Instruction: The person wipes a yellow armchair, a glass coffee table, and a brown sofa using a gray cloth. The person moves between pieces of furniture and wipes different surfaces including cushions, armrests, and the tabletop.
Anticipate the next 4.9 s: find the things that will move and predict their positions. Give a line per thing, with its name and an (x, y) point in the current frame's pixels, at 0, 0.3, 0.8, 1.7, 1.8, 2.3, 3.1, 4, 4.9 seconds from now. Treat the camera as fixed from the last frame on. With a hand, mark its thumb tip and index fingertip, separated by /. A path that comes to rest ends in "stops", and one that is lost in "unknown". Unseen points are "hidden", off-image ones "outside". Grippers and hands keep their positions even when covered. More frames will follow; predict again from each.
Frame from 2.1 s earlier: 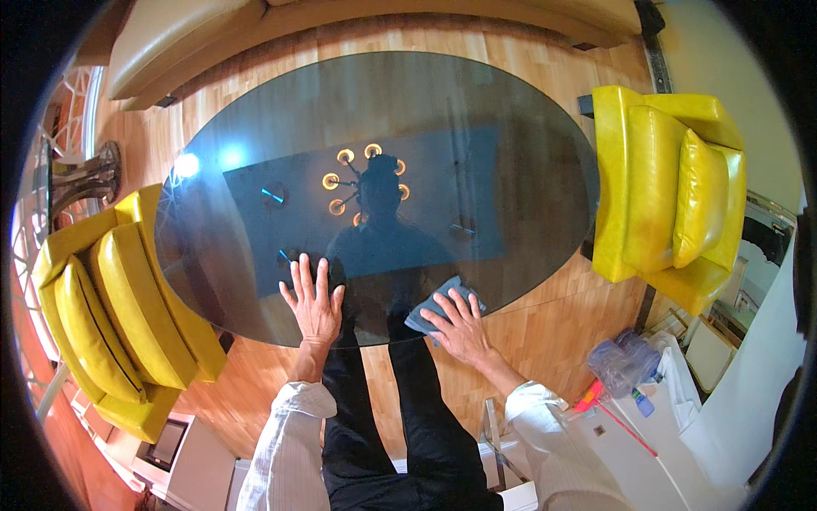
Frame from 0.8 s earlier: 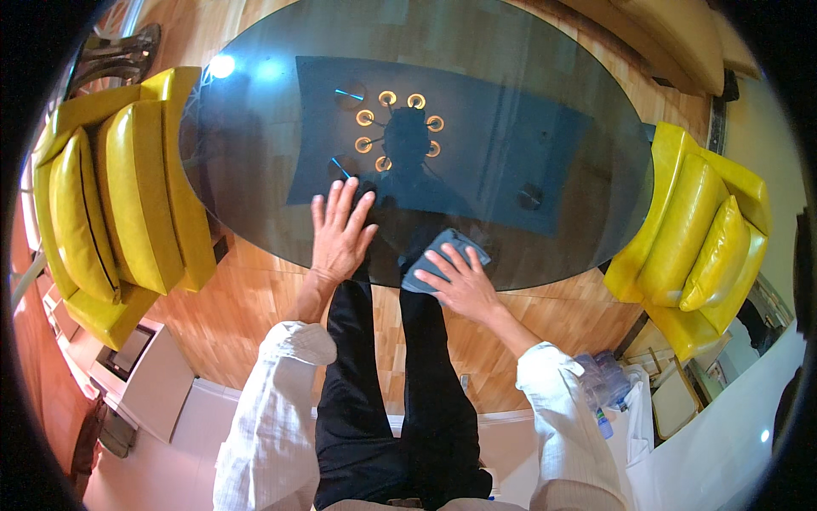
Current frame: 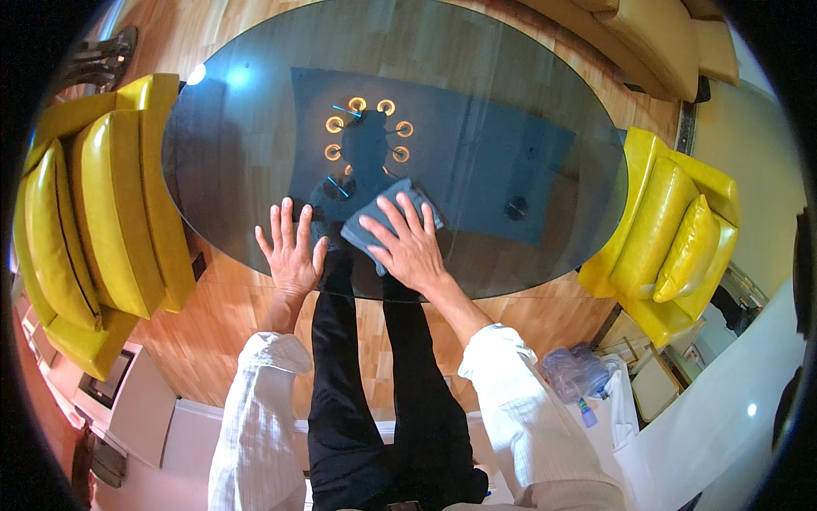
gray cloth: (391, 222) (422, 258) (406, 177) (437, 121) (434, 81) (431, 85) (350, 37) (347, 124) (318, 96)
left hand: (320, 238)/(306, 206) (326, 240)/(312, 208) (333, 130)/(319, 99) (339, 143)/(324, 113) (338, 142)/(324, 112) (326, 139)/(304, 111) (321, 137)/(296, 112) (292, 155)/(264, 134) (287, 170)/(265, 145)
right hand: (373, 252)/(363, 223) (401, 281)/(398, 253) (383, 204)/(387, 170) (411, 142)/(419, 108) (403, 99)/(414, 66) (399, 99)/(410, 66) (324, 67)/(321, 34) (332, 153)/(318, 121) (300, 134)/(289, 100)

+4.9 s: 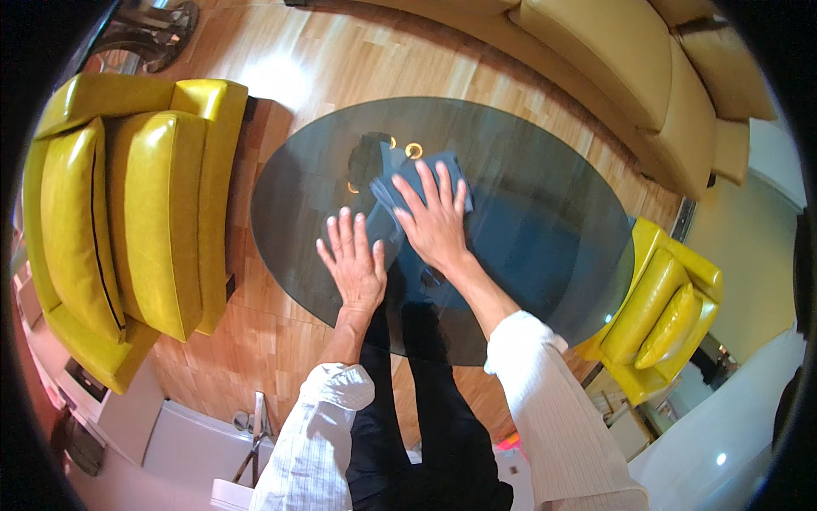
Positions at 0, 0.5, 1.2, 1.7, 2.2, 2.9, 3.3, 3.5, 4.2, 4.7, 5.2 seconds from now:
gray cloth: (423, 187) (445, 288) (450, 330) (423, 319) (391, 310) (357, 288) (351, 252) (332, 228) (338, 208) (394, 209) (452, 182)
left hand: (378, 244)/(360, 216) (377, 270)/(359, 243) (374, 274)/(358, 246) (367, 286)/(353, 258) (367, 287)/(363, 259) (307, 257)/(297, 227) (305, 254)/(298, 227) (302, 284)/(292, 264) (358, 315)/(336, 264) (354, 313)/(333, 264) (358, 287)/(344, 216)
right hand: (398, 216)/(396, 182) (426, 307)/(422, 281) (437, 349)/(428, 331) (416, 345)/(401, 329) (387, 342)/(368, 325) (347, 316)/(330, 295) (333, 281)/(322, 254) (318, 257)/(306, 227) (321, 237)/(310, 205) (369, 225)/(369, 191) (419, 202)/(428, 171)

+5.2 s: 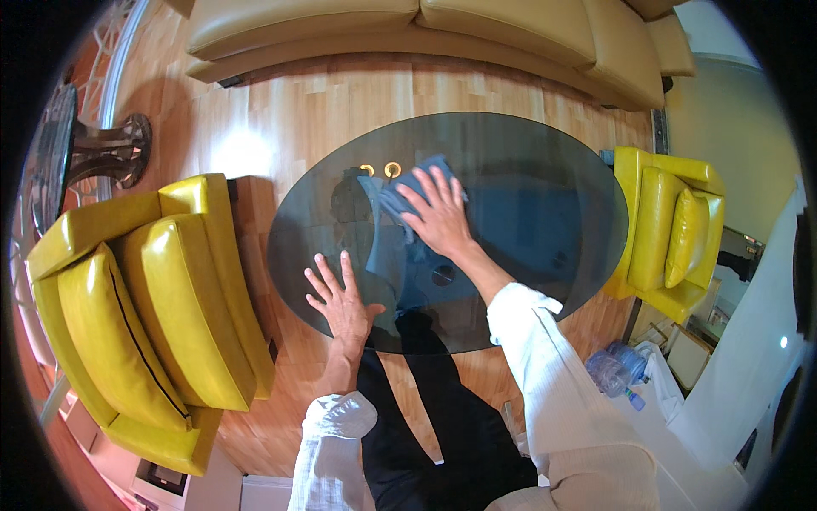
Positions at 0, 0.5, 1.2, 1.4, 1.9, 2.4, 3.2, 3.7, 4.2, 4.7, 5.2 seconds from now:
gray cloth: (423, 189) (402, 204) (475, 253) (464, 279) (473, 242) (449, 196) (457, 196) (458, 244) (513, 271) (516, 275) (555, 242)
left hand: (378, 309)/(343, 253) (370, 313)/(333, 252) (362, 305)/(333, 246) (402, 284)/(400, 214) (413, 278)/(414, 209) (408, 282)/(411, 210) (401, 282)/(402, 206) (393, 279)/(397, 200) (438, 272)/(457, 203) (453, 277)/(461, 205) (447, 281)/(454, 207)
right hand: (401, 217)/(398, 188) (384, 234)/(382, 204) (450, 268)/(461, 244) (439, 291)/(452, 267) (450, 253)/(462, 226) (428, 213)/(433, 184) (443, 215)/(446, 187) (435, 261)/(445, 232) (493, 286)/(503, 264) (496, 292)/(502, 269) (539, 252)/(548, 233)

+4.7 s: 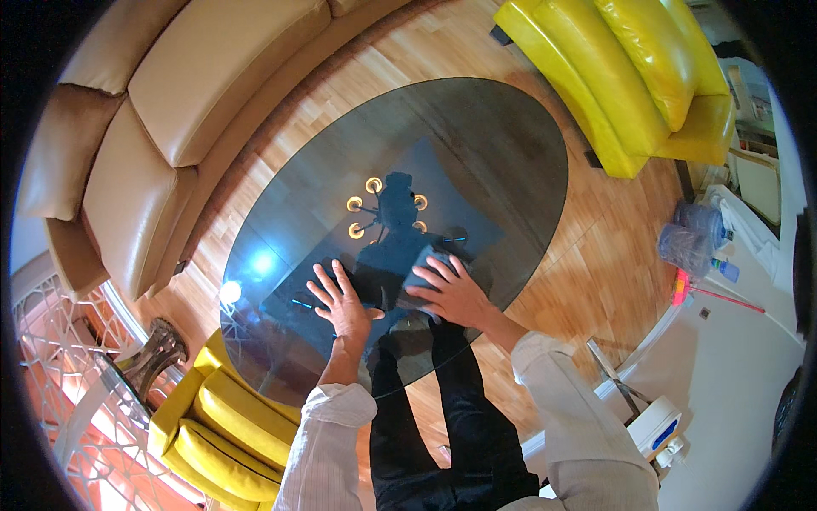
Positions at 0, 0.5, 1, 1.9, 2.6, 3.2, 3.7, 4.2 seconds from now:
gray cloth: (434, 277) (457, 210) (442, 216) (407, 197) (455, 180) (473, 136) (527, 134) (493, 145)
left hand: (381, 315)/(333, 261) (377, 321)/(331, 266) (380, 320)/(332, 263) (421, 282)/(357, 239) (409, 282)/(352, 234) (450, 265)/(396, 206) (449, 267)/(399, 204) (458, 265)/(405, 203)
right hand: (422, 307)/(407, 287) (444, 237)/(439, 211) (426, 244)/(419, 217) (398, 223)/(389, 194) (443, 213)/(435, 185) (463, 162)/(456, 134) (515, 159)/(513, 132) (480, 171)/(478, 142)

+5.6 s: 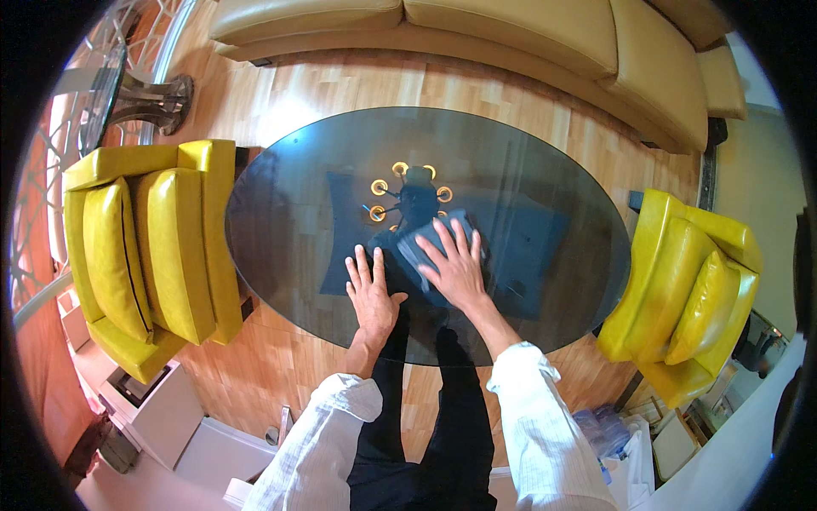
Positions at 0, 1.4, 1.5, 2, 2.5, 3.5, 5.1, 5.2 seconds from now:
gray cloth: (440, 247) (527, 344) (542, 367) (599, 438) (622, 454) (651, 446) (667, 458) (670, 456)
left hand: (402, 295)/(378, 248) (401, 319)/(409, 282) (426, 336)/(440, 300) (545, 410)/(575, 390) (604, 408)/(635, 394) (649, 419)/(672, 412) (671, 434)/(688, 422) (672, 431)/(689, 419)
right hand: (422, 268)/(420, 238) (499, 361)/(509, 343) (516, 377)/(535, 364) (583, 443)/(600, 435) (609, 454)/(629, 451) (643, 447)/(657, 443) (661, 461)/(668, 457) (663, 459)/(671, 455)

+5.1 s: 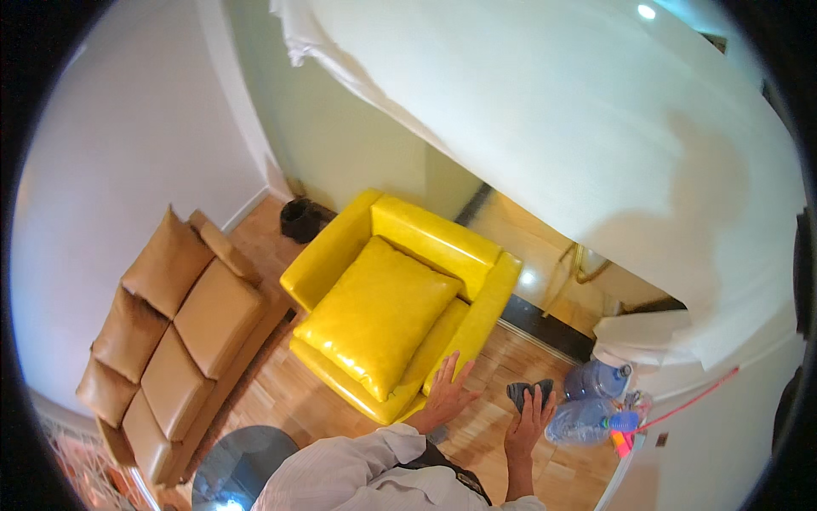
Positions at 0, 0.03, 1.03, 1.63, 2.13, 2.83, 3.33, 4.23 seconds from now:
gray cloth: (529, 393) (526, 389) (437, 399) (326, 400) (254, 381) (211, 317) (200, 284) (218, 244)
left hand: (480, 394)/(473, 361) (475, 392)/(467, 360) (403, 446)/(372, 428) unknown
right hand: (522, 410)/(528, 392) (519, 407)/(524, 388) (443, 417)/(434, 401) (339, 416)/(322, 404) (269, 394)/(250, 384) (220, 325)/(209, 320) (205, 292)/(196, 286) (221, 250)/(214, 246)

